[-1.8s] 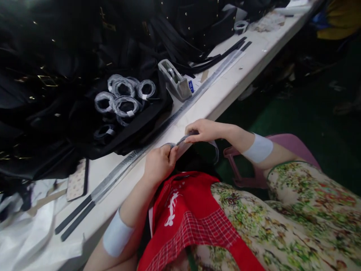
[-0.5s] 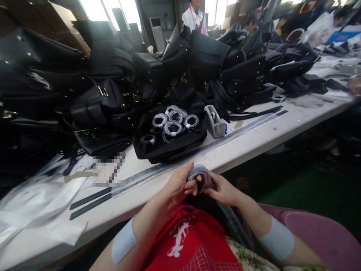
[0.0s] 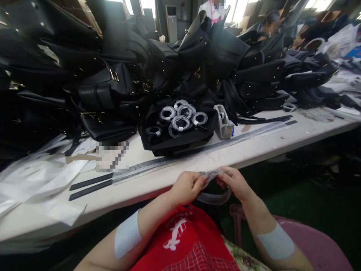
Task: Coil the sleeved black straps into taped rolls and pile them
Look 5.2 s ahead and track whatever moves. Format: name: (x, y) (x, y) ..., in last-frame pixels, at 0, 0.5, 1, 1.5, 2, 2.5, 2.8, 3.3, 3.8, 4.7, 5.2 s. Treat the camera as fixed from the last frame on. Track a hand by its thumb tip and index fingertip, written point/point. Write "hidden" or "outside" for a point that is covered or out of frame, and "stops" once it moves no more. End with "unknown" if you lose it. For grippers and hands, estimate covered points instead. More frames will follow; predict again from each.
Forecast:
black strap in clear sleeve: (212, 178) (181, 154) (157, 142) (191, 170) (190, 169) (197, 168) (194, 187) (188, 186) (182, 215) hidden hidden
left hand: (208, 180)/(201, 190) (164, 141)/(178, 155) (135, 130)/(148, 134) (197, 176)/(183, 179) (182, 150)/(191, 168) (187, 160)/(191, 165) (198, 185)/(199, 180) (184, 174)/(189, 176) (179, 199)/(183, 200) unknown
right hand: (219, 177)/(214, 184) (205, 185)/(206, 175) (208, 182)/(201, 182) (218, 170)/(214, 177) (201, 172)/(193, 186) (202, 170)/(198, 180) (195, 191)/(197, 187) (189, 186)/(188, 185) (183, 219)/(183, 212) (211, 159)/(210, 162) (236, 129)/(239, 128)

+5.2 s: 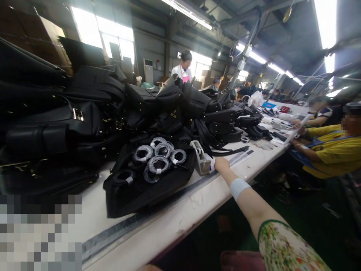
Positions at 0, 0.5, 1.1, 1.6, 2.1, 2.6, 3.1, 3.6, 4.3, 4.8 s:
black strap in clear sleeve: hidden outside outside outside outside outside outside outside (174, 262) hidden
white paper strip: (213, 163) (217, 147) outside outside outside outside outside outside (167, 268) hidden
right hand: (212, 163)/(215, 162) (222, 157)/(221, 155) outside outside outside outside outside outside (183, 262)/(169, 248) (205, 156)/(205, 161)

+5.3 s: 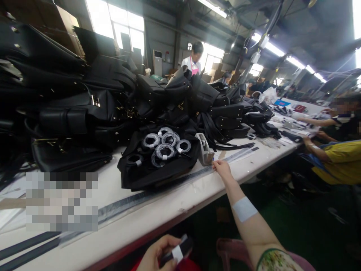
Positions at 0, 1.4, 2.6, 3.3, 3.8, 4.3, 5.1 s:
black strap in clear sleeve: hidden (170, 234) (169, 146) (140, 158) stops
black strap in clear sleeve: (178, 183) (178, 183) (178, 183) (166, 193) (211, 214) (185, 218) (187, 226)
white paper strip: hidden (168, 236) hidden (139, 164) stops
right hand: (213, 160)/(213, 165) (169, 248)/(169, 259) (163, 172)/(168, 161) (173, 225)/(170, 227) (216, 200)/(214, 197) (204, 253)/(201, 234) (203, 215)/(192, 205)

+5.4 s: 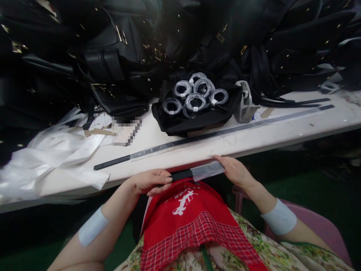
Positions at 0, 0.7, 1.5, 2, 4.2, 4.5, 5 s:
black strap in clear sleeve: (207, 170) (219, 163) (233, 158) (237, 163) (211, 152) (216, 152) (203, 138)
left hand: (172, 181)/(165, 191) (207, 162)/(210, 161) (206, 149)/(206, 149) (223, 172)/(213, 183) (213, 160)/(209, 158) (209, 139)/(217, 162) (205, 145)/(204, 145)
right hand: (223, 167)/(214, 157) (228, 167)/(221, 182) (249, 159)/(234, 174) (228, 171)/(225, 155) unknown

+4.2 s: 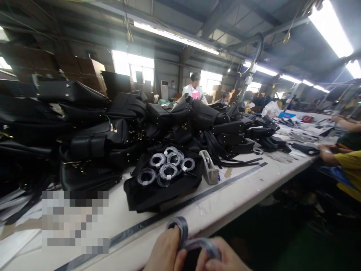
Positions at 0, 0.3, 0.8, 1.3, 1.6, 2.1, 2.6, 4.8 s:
black strap in clear sleeve: (182, 232) (187, 231) (172, 215) (186, 242) (174, 240) (170, 221) outside outside
brown cardboard strip: (28, 224) (28, 224) (28, 224) (28, 224) (28, 224) (28, 224) (28, 224) (21, 230)
left hand: (186, 243)/(184, 241) (178, 215)/(190, 247) (178, 222)/(177, 222) (182, 230)/(182, 261) (172, 213)/(176, 241) (162, 203)/(171, 217) (179, 248)/(183, 239) outside

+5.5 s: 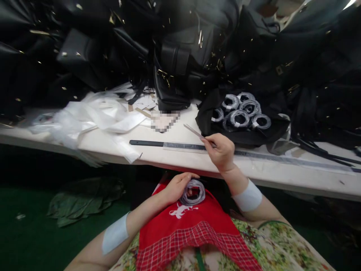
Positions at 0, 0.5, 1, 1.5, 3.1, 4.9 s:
black strap in clear sleeve: (192, 193) (190, 190) (195, 191) (199, 194) (198, 192) (240, 180)
white paper strip: (195, 132) (182, 143) (201, 184) (201, 183) (199, 184) (238, 181)
left hand: (193, 175)/(199, 179) (190, 173)/(195, 177) (198, 173)/(203, 178) (201, 183)/(206, 185) (208, 188)/(201, 186) (247, 187)/(238, 181)
right hand: (203, 141)/(203, 145) (195, 147)/(192, 148) (204, 185)/(207, 187) (200, 178)/(202, 181) (203, 182)/(197, 180) (280, 159)/(274, 163)

